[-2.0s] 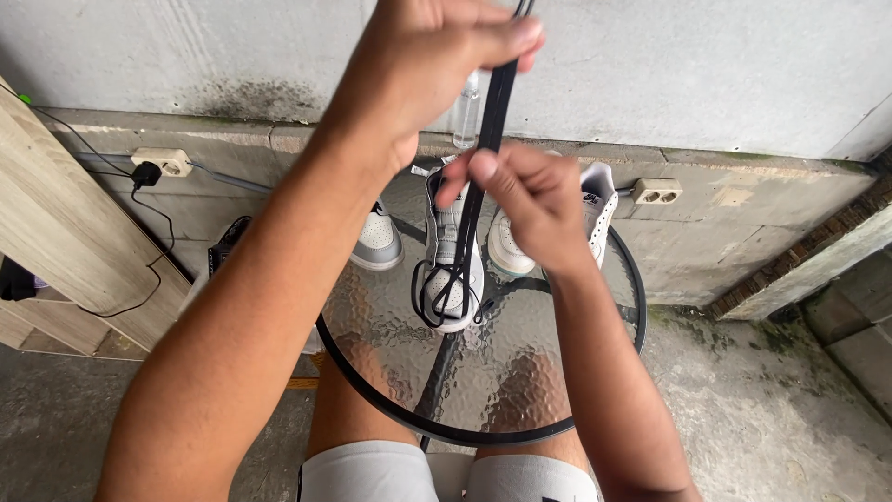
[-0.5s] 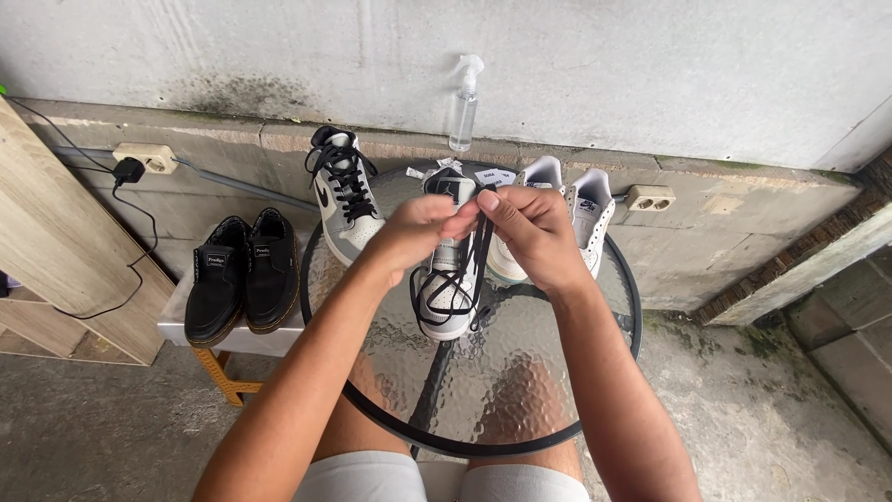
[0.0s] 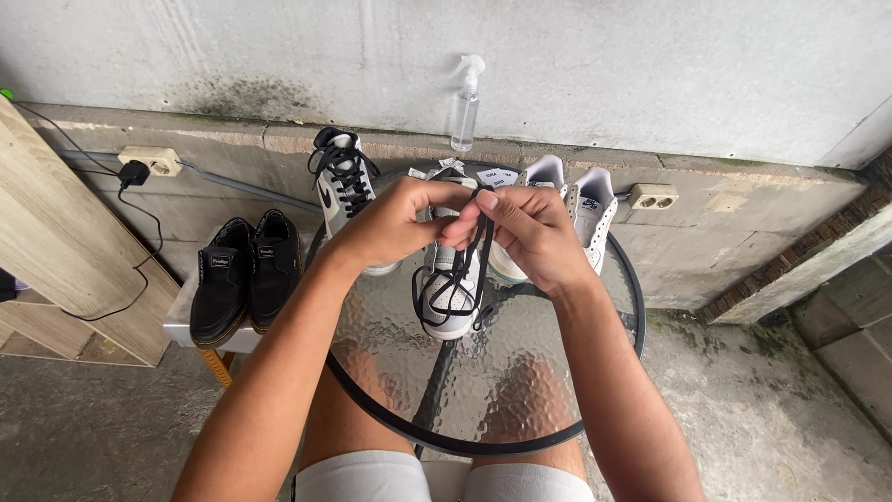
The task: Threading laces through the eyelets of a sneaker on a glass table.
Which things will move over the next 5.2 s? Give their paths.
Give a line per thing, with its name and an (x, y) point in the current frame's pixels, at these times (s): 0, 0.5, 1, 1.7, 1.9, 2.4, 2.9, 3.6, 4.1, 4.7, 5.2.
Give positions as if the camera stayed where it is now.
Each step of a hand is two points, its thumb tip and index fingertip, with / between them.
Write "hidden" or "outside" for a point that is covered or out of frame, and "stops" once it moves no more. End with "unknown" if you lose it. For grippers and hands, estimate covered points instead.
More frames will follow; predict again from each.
black shoelace: (474, 251) (481, 250) (468, 224) (477, 230) (476, 226) (467, 216) (470, 212) (452, 246) (452, 243) (453, 255) (456, 255)
left hand: (465, 232)/(474, 232) (483, 206)/(502, 187) (464, 170)/(475, 168) (496, 245)/(499, 240) (491, 241)/(498, 236) (477, 238)/(494, 242) (475, 245)/(479, 273) (460, 210)/(472, 229) (470, 211)/(477, 233) (465, 206)/(476, 228) (467, 201)/(479, 218)
right hand: (475, 192)/(462, 224) (477, 202)/(462, 228) (464, 223)/(447, 249) (479, 161)/(462, 191) (485, 161)/(462, 181) (473, 127)/(451, 148) (487, 121)/(464, 123) (511, 169)/(496, 162) (437, 296)/(447, 253) (474, 309)/(481, 298) (469, 331)/(477, 335)

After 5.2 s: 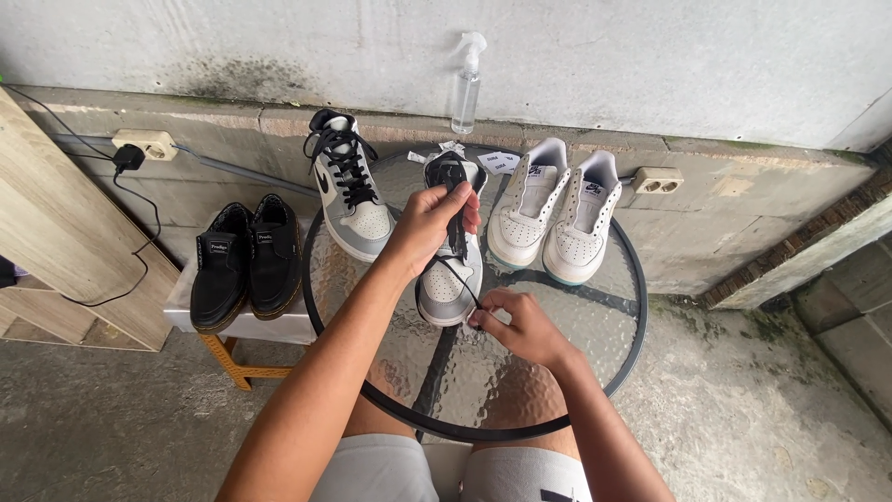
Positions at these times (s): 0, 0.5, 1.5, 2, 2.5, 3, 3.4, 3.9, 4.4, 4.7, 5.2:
black shoelace: (457, 240) (455, 247) (453, 247) (453, 242) (459, 236) (460, 244) (468, 240) (465, 241) (446, 209) (446, 209) (454, 217)
left hand: (469, 184)/(481, 202) (469, 185)/(480, 207) (474, 194)/(482, 215) (480, 172)/(491, 195) (485, 176)/(493, 200) (491, 192)/(497, 210) (482, 182)/(482, 218) (470, 184)/(476, 218) (471, 137)/(461, 178) (455, 150)/(457, 180) (472, 159)/(475, 173)
right hand: (471, 316)/(478, 321) (509, 295)/(468, 287) (434, 287)/(472, 255) (436, 290)/(446, 261) (441, 265)/(440, 241) (463, 233)/(456, 228) (461, 226)/(449, 228) (458, 222)/(447, 226) (443, 182)/(432, 193) (453, 174)/(453, 203) (457, 186)/(454, 207)

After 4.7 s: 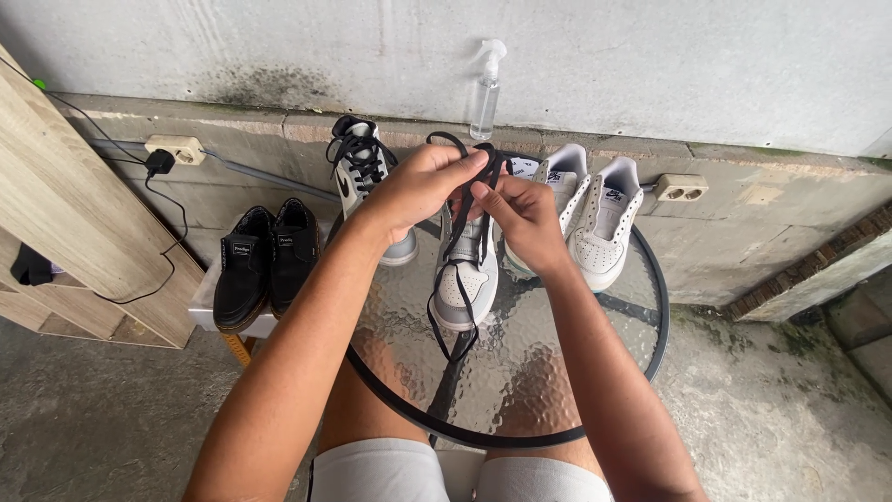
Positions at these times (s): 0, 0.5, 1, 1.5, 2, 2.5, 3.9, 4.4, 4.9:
black shoelace: (464, 216) (472, 224) (476, 224) (479, 220) (473, 222) (471, 233) (477, 210) (470, 229) (464, 232)
left hand: (474, 158)/(475, 187) (491, 166)/(494, 180) (489, 148)/(496, 183) (502, 142)/(500, 188) (492, 165)/(489, 188) (509, 168)/(502, 197) (506, 145)/(523, 145) (503, 172)/(515, 177) (495, 164)/(509, 177)
right hand: (472, 181)/(471, 211) (476, 193)/(472, 215) (487, 193)/(479, 207) (483, 184)/(475, 205) (483, 189)/(481, 211) (478, 213)/(474, 228) (465, 224)/(488, 211) (468, 239)/(465, 248) (481, 215)/(481, 233)

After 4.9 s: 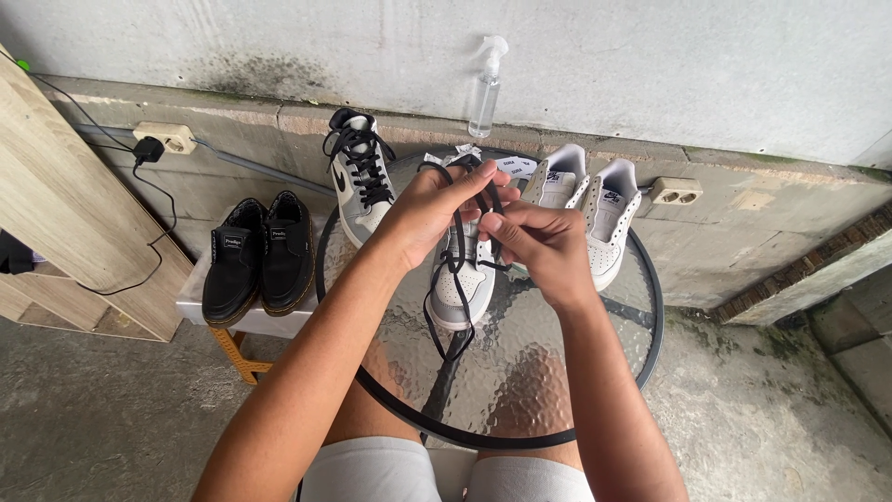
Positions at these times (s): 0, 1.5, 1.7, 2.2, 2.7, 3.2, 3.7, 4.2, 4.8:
black shoelace: (467, 230) (489, 219) (473, 252) (470, 260) (468, 261) (463, 275) (470, 273) (471, 287) (504, 249)
left hand: (501, 162)/(514, 175) (506, 299)/(514, 267) (473, 210)/(452, 151) (491, 221)/(497, 216) (489, 214)/(497, 210) (494, 235)/(499, 226) (489, 235)/(496, 228) (495, 256)/(503, 252) (494, 309)/(503, 312)
right hand: (485, 213)/(484, 231) (496, 110)/(491, 136) (486, 127)/(483, 153) (483, 133)/(473, 156) (481, 141)/(469, 171) (470, 162)/(466, 182) (490, 175)/(483, 212) (486, 184)/(477, 214) (505, 152)/(486, 178)

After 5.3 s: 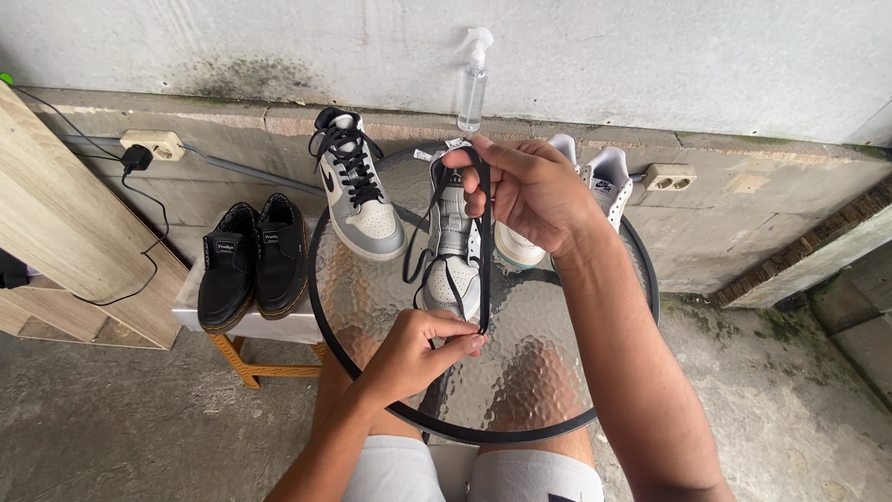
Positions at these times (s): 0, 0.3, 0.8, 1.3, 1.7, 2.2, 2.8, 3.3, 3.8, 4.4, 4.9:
black shoelace: (484, 244) (485, 245) (483, 245) (488, 245) (485, 245) (473, 251) (457, 259) (461, 234) (474, 234) (472, 229) (493, 248)
left hand: (481, 340)/(490, 340) (483, 343)/(492, 342) (479, 341)/(485, 343) (473, 332)/(482, 336) (476, 338)/(482, 337) (431, 242)/(427, 205) (451, 259)/(472, 234) (451, 220)/(459, 211) (477, 201)/(488, 195) (472, 238)/(450, 231) (471, 220)/(507, 164)
right hand: (479, 136)/(452, 156) (473, 142)/(451, 160) (472, 139)/(453, 164) (467, 157)/(454, 178) (482, 140)/(466, 159) (460, 172)/(449, 195) (451, 223)/(451, 247) (461, 193)/(436, 234) (477, 169)/(457, 195) (473, 145)/(454, 178) (487, 182)/(475, 215)

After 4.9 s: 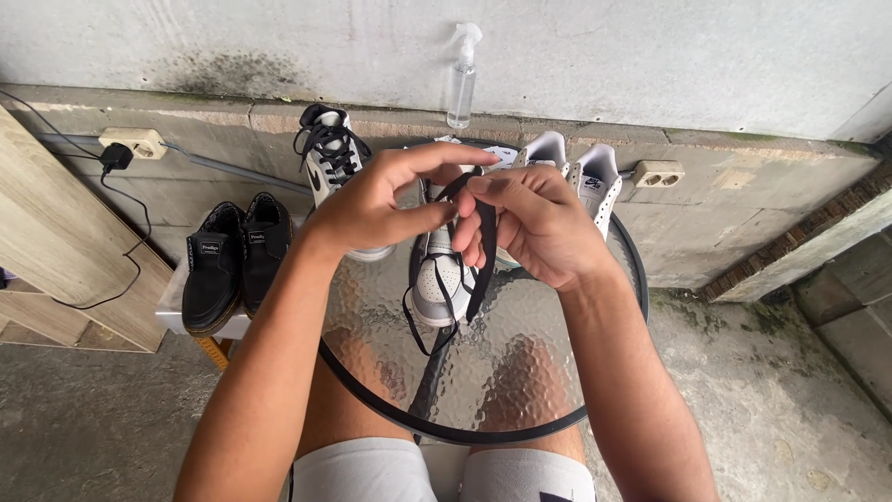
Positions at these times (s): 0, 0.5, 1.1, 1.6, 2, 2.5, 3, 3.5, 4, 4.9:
black shoelace: (482, 251) (485, 253) (474, 241) (475, 231) (451, 251) (440, 296) stops
left hand: (460, 223)/(496, 165) (465, 188)/(483, 181) (465, 211)/(468, 230) (460, 246)/(468, 250) (450, 241)/(453, 249) (439, 216)/(450, 215) (435, 216)/(448, 211) (451, 206)/(460, 206) (464, 208)/(469, 212) (462, 226)/(473, 228)
right hand: (475, 183)/(463, 217) (470, 189)/(461, 219) (459, 162)/(447, 193) (467, 131)/(458, 166) (431, 183)/(419, 223) (468, 261)/(455, 253) (434, 290)/(443, 212) (425, 299)/(445, 214) (420, 304)/(438, 217) (450, 247)/(441, 236)

